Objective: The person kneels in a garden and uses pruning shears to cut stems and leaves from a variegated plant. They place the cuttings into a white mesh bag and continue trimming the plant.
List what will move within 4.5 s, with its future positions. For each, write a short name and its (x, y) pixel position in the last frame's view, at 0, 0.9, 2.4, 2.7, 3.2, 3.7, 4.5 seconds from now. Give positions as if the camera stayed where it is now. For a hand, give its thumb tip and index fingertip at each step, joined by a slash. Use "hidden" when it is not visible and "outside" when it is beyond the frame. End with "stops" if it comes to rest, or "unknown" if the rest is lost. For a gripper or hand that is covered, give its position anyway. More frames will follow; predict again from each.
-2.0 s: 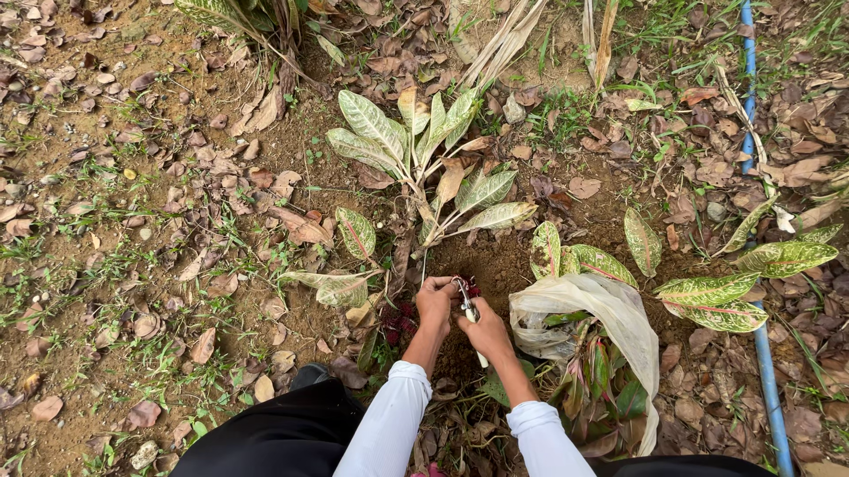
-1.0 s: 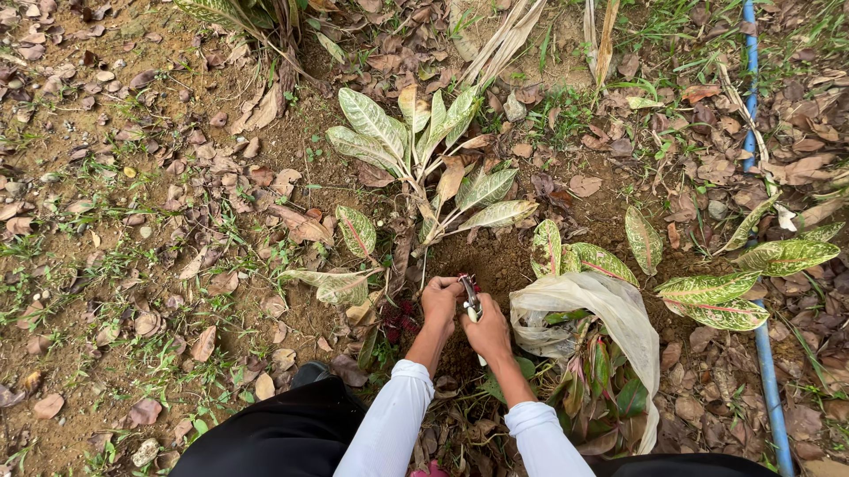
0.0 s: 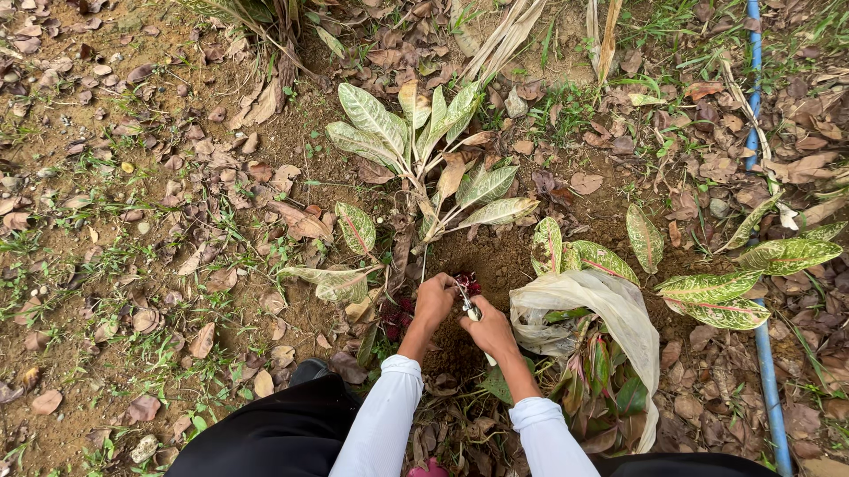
white-handled pruning shears: (470, 310) (476, 318) (478, 321) (456, 319) (416, 316) (397, 320) (397, 320)
white mesh bag with cuttings: (613, 314) (613, 314) (613, 314) (615, 313) (661, 323) (648, 316) (648, 316)
garden trowel: hidden hidden hidden (506, 331) (506, 331) (505, 340) (513, 270)
left hand: (455, 289)/(454, 284) (416, 310)/(416, 293) (484, 302)/(479, 290) (462, 299)/(465, 295) (416, 299)/(420, 285) (408, 301)/(406, 290) (512, 321)/(510, 305)
right hand: (463, 321)/(471, 300) (466, 297)/(464, 304) (504, 292)/(485, 295) (526, 307)/(526, 303) (572, 321)/(590, 318) (524, 353)/(530, 337) (504, 291)/(509, 278)

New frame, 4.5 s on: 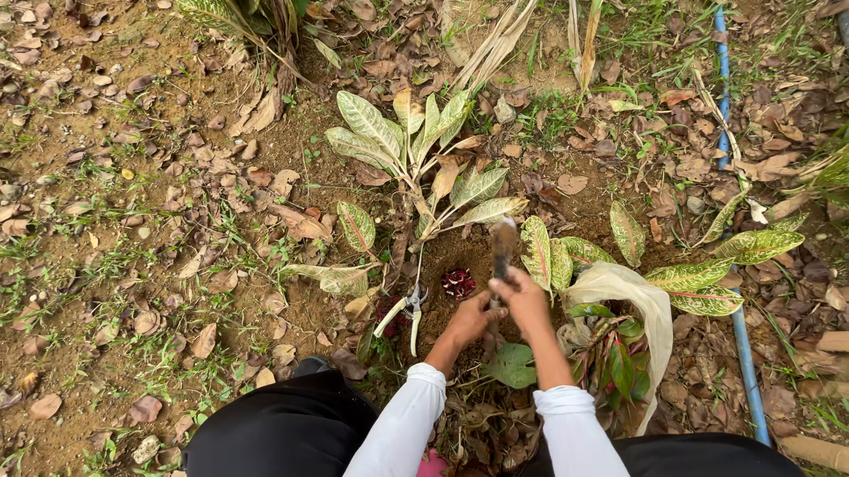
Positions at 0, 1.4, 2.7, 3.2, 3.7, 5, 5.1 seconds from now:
garden trowel: (501, 262) (452, 290) (462, 279) (451, 281) (459, 274) (529, 286) (529, 286)
variegated plant cutting: (463, 203) (463, 203) (463, 203) (463, 203) (463, 203) (493, 183) (497, 184)
wilted yellow-brown leaf: (444, 179) (444, 179) (444, 179) (444, 179) (444, 179) (449, 171) (457, 160)
left hand: (501, 314)/(499, 300) (445, 325)/(434, 301) (444, 322)/(436, 298) (444, 325)/(436, 301) (446, 291)/(439, 281) (468, 253)/(459, 245) (476, 248)/(465, 241)
right hand: (494, 284)/(498, 273) (477, 311)/(481, 316) (482, 301)/(476, 293) (474, 312)/(477, 312) (484, 306)/(489, 303) (482, 259)/(477, 256) (479, 242)/(473, 245)

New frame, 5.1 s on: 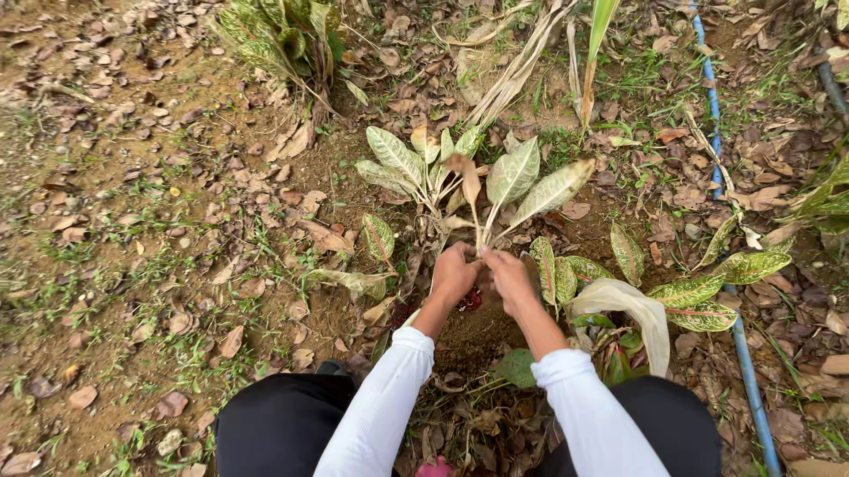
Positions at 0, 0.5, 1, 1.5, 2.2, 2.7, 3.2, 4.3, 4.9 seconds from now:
variegated plant cutting: (503, 200) (470, 146) (425, 156) (412, 171) (417, 172) (439, 179) (456, 180) (437, 171) (454, 176)
wilted yellow-brown leaf: (466, 178) (415, 158) (384, 179) (374, 198) (369, 174) (395, 189) (413, 187) (388, 181) (400, 183)
left hand: (483, 260)/(472, 253) (477, 230)/(477, 226) (458, 201)/(459, 210) (457, 219)/(456, 224) (429, 221)/(437, 226) (445, 233)/(448, 240) (450, 232)/(454, 239) (440, 227)/(443, 233) (458, 236)/(459, 243)
right hand: (485, 254)/(480, 257) (480, 237)/(475, 227) (531, 193)/(526, 192) (470, 239)/(467, 223) (455, 311)/(454, 315) (467, 246)/(468, 246) (459, 251)/(456, 255) (424, 350)/(418, 344) (467, 243)/(467, 235)

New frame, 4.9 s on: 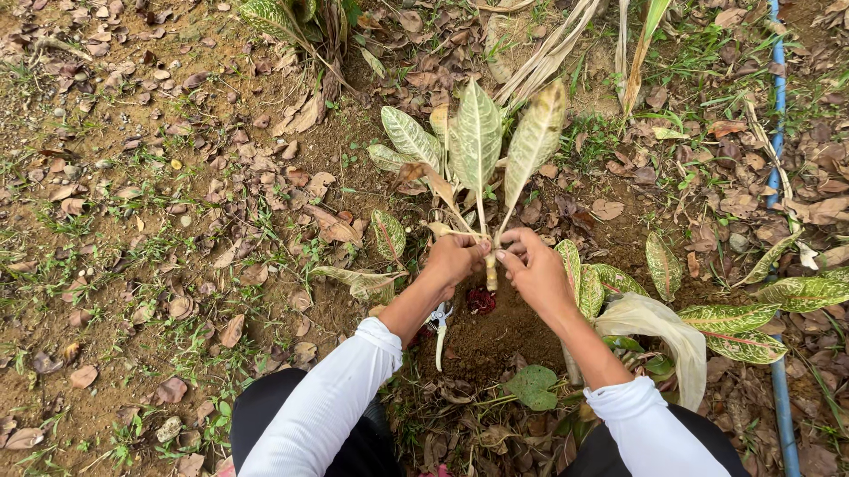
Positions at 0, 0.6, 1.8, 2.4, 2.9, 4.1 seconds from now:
variegated plant cutting: (491, 179) (518, 183) (478, 167) (541, 162) (501, 157) (544, 187)
wilted yellow-brown leaf: (431, 182) (458, 175) (505, 150) (590, 199) (587, 211) (563, 224)
left hand: (489, 244)/(490, 251) (495, 258)/(497, 256) (485, 246)/(467, 240) (505, 252)/(497, 238) (503, 256)/(505, 246) (506, 277)/(510, 256)
right hand: (501, 256)/(501, 247) (504, 246)/(500, 238) (493, 260)/(488, 258) (517, 240)/(512, 241) (516, 244)/(508, 245) (513, 263)/(506, 255)

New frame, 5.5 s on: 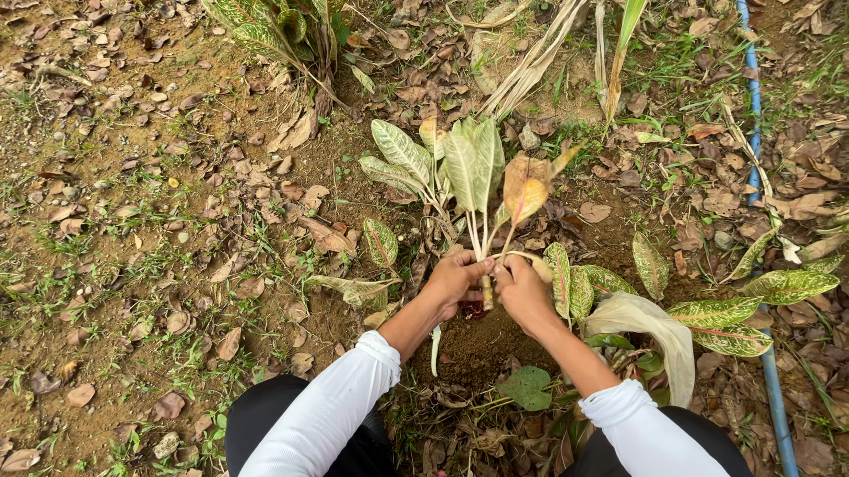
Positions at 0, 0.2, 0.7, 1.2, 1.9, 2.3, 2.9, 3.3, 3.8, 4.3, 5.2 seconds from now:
white-handled pruning shears: (435, 342) (435, 342) (435, 342) (435, 342) (435, 342) (435, 342) (416, 330) (417, 324) (424, 313) (445, 279) (479, 270)
variegated plant cutting: (482, 201) (476, 202) (454, 203) (444, 186) (489, 194) (489, 198) (429, 193) (424, 191) (427, 187) (424, 189) (431, 184)
wilted yellow-brown leaf: (525, 193) (536, 200) (544, 167) (486, 282) (410, 432) stops
left hand: (490, 261)/(491, 267) (488, 259)/(489, 264) (477, 256)/(480, 257) (466, 245)/(470, 242) (482, 259)/(488, 260) (489, 257)/(493, 265) (450, 244)/(447, 246) (448, 248)/(444, 251) (442, 243)/(441, 246) (447, 238)/(448, 241) (450, 242)/(454, 242)
right hand: (500, 269)/(498, 275) (497, 268)/(491, 272) (516, 257)/(510, 259) (506, 325)/(506, 331) (495, 265)/(488, 256) (504, 257)/(497, 256) (421, 329)/(424, 328) (405, 338)/(413, 339) (430, 322)/(447, 309) (468, 317)/(464, 264) (487, 289)/(474, 255)

